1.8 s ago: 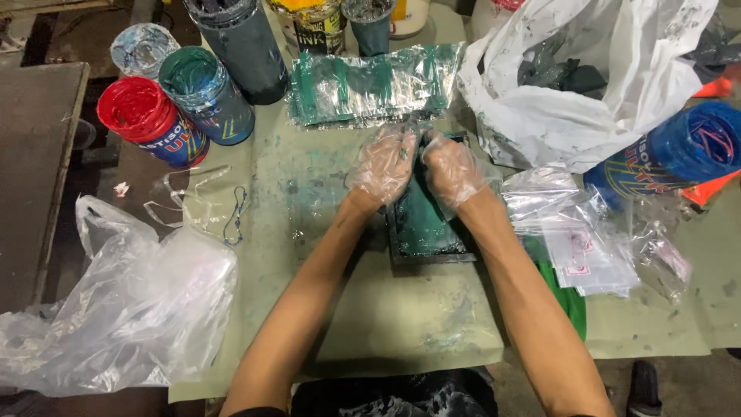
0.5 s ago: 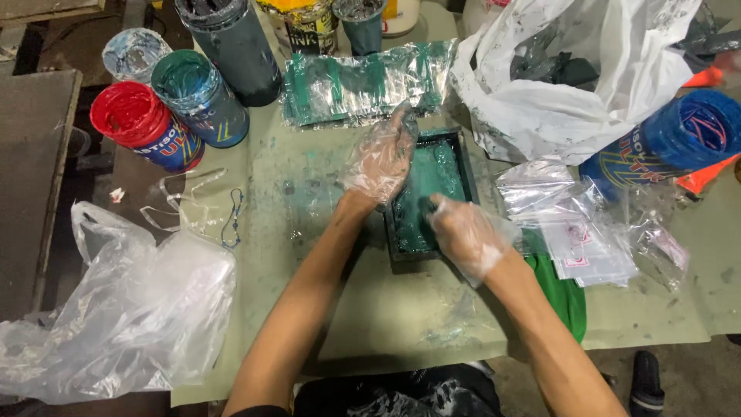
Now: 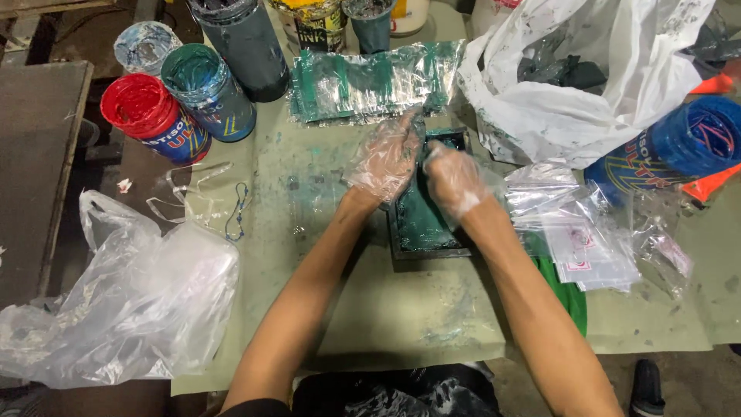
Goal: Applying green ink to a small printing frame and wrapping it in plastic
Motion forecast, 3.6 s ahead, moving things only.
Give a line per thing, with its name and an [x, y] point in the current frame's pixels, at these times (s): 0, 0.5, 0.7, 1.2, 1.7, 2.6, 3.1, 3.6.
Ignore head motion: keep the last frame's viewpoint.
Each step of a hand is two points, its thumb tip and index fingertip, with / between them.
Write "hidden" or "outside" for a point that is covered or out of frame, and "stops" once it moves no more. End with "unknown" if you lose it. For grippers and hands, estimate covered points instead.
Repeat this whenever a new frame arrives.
green ink-soaked rag: [428, 154] [442, 189] [445, 215] [432, 162] [428, 174] [428, 167] [457, 180] [481, 172]
left hand: [398, 129]/[413, 109] [383, 121]/[421, 112] [386, 120]/[420, 111] [408, 139]/[420, 119] [390, 118]/[416, 103] [400, 127]/[416, 99] [407, 128]/[424, 102] [416, 108]/[400, 88]
right hand: [440, 171]/[434, 159] [511, 225]/[450, 182] [468, 213]/[446, 200] [438, 168]/[436, 178] [498, 213]/[439, 166] [446, 190]/[429, 175] [493, 191]/[471, 170] [487, 166]/[480, 155]

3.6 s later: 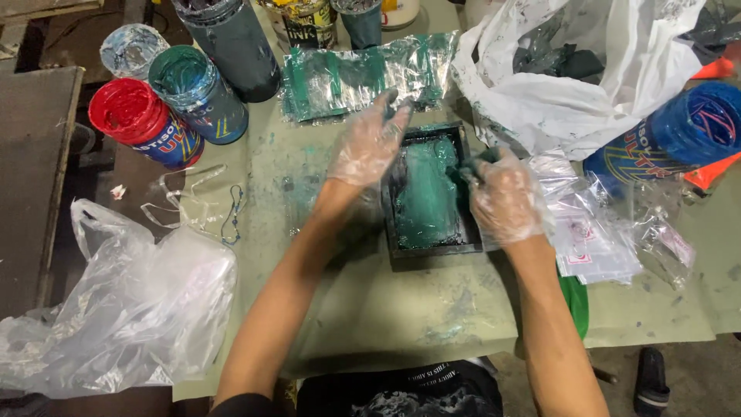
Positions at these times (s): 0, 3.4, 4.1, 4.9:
small black printing frame with green ink: [430, 191] [386, 133] [378, 178] [404, 139]
green ink-soaked rag: [475, 169] [422, 102] [430, 113] [435, 111]
left hand: [405, 107]/[389, 86] [344, 123]/[319, 83] [325, 162]/[317, 143] [358, 123]/[344, 109]
right hand: [480, 163]/[473, 152] [415, 102]/[411, 93] [419, 120]/[417, 108] [435, 109]/[435, 98]

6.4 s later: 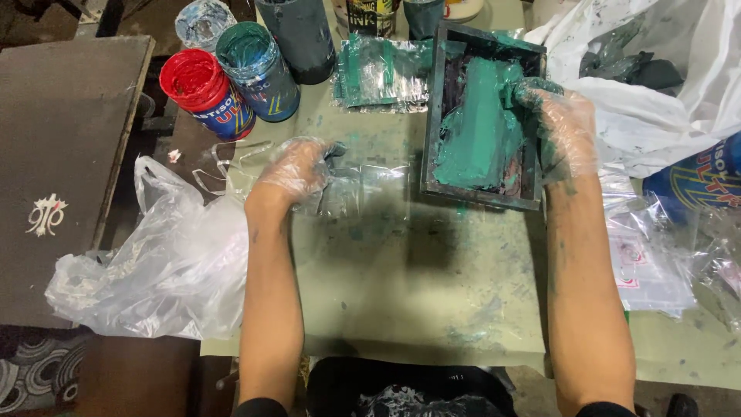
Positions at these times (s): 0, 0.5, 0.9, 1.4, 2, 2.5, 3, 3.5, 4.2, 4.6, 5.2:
small black printing frame with green ink: [482, 116] [480, 120] [480, 122] [476, 124] [466, 132] [471, 126] stops
green ink-soaked rag: [531, 95] [527, 98] [524, 99] [520, 99] [506, 106] [513, 102] stops
left hand: [323, 173]/[333, 153] [302, 182]/[320, 154] [338, 179]/[324, 138] [346, 151]/[340, 147] [358, 162]/[360, 145] [349, 166]/[355, 150] [342, 177]/[341, 152] [309, 159]/[315, 133] [344, 168]/[364, 141] [342, 176]/[338, 158] [341, 170]/[339, 156]
right hand: [519, 93]/[526, 89] [527, 105]/[535, 101] [521, 104]/[531, 100] [518, 102]/[526, 104] [498, 106]/[503, 104] [505, 106]/[512, 103] [493, 98]/[502, 101] [507, 103]/[516, 101] [502, 101]/[511, 97] [503, 100]/[509, 97] [497, 100]/[504, 100]

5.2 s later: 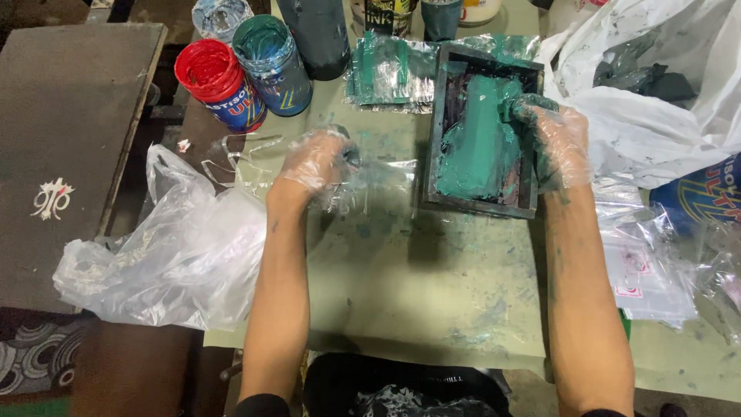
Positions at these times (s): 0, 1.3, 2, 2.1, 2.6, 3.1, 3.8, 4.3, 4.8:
small black printing frame with green ink: [483, 131] [490, 128] [482, 125] [464, 138] [442, 146] [441, 147] [444, 136] [465, 119] [420, 169]
green ink-soaked rag: [527, 110] [536, 107] [527, 104] [507, 114] [512, 108] [496, 107] [540, 103] [547, 67] [469, 114]
left hand: [352, 168]/[350, 154] [401, 209]/[415, 168] [382, 121]/[383, 107] [398, 113]/[390, 95] [396, 131]/[384, 115] [399, 138]/[384, 97] [356, 97]/[379, 88] [409, 90]/[396, 86] [386, 149]/[371, 147]
right hand: [511, 106]/[518, 106] [534, 110]/[544, 109] [526, 92]/[516, 98] [488, 103]/[496, 103] [491, 106]/[495, 95] [559, 94]/[523, 87] [540, 77]/[539, 61] [534, 57]/[531, 51] [460, 128]/[464, 123]

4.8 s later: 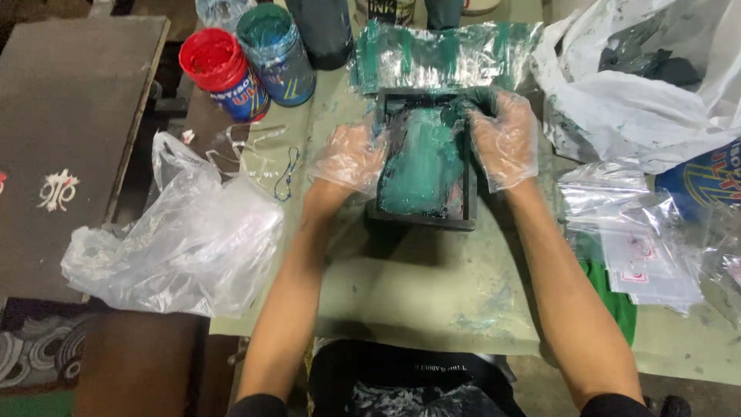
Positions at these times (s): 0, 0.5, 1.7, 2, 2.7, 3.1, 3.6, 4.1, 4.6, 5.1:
small black printing frame with green ink: [425, 160] [421, 170] [421, 177] stops
green ink-soaked rag: [475, 104] [464, 119] [458, 130] [456, 132] [454, 135] [449, 144] [445, 145] [424, 131] [424, 136] [414, 194]
left hand: [391, 141]/[376, 139] [385, 150]/[372, 148] [388, 154]/[372, 159] [387, 157]/[370, 161] [390, 159]/[370, 164] [357, 134]/[352, 132] [396, 132]/[404, 114] [398, 133]/[408, 116] [402, 127]/[410, 106] [402, 134]/[410, 113]
right hand: [465, 118]/[469, 113] [460, 133]/[459, 125] [462, 144]/[460, 139] [461, 149]/[459, 141] [460, 152]/[458, 143] [456, 157]/[454, 146] [458, 164]/[453, 156] [435, 150]/[433, 139] [429, 153]/[432, 146] [426, 202]/[423, 187]

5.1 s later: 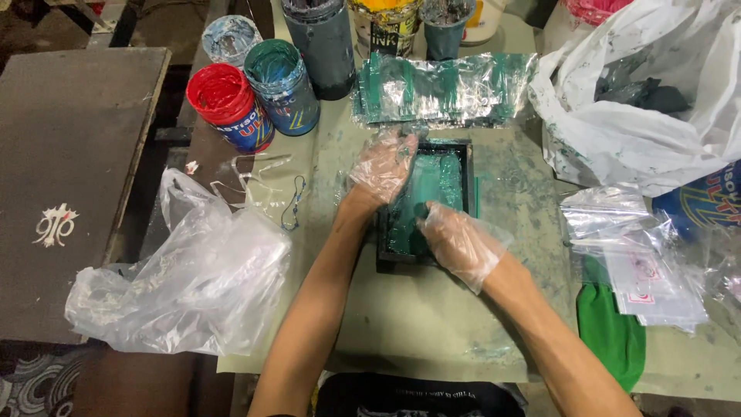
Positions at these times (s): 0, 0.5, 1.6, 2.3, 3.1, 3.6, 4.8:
green ink-soaked rag: [421, 217] [423, 150] [423, 168] [425, 204] [420, 147] [422, 199] [423, 223]
right hand: [434, 225]/[430, 210] [431, 167]/[430, 166] [429, 192]/[425, 182] [431, 217]/[428, 212] [420, 172]/[418, 173] [434, 214]/[430, 215] [446, 225]/[445, 219]

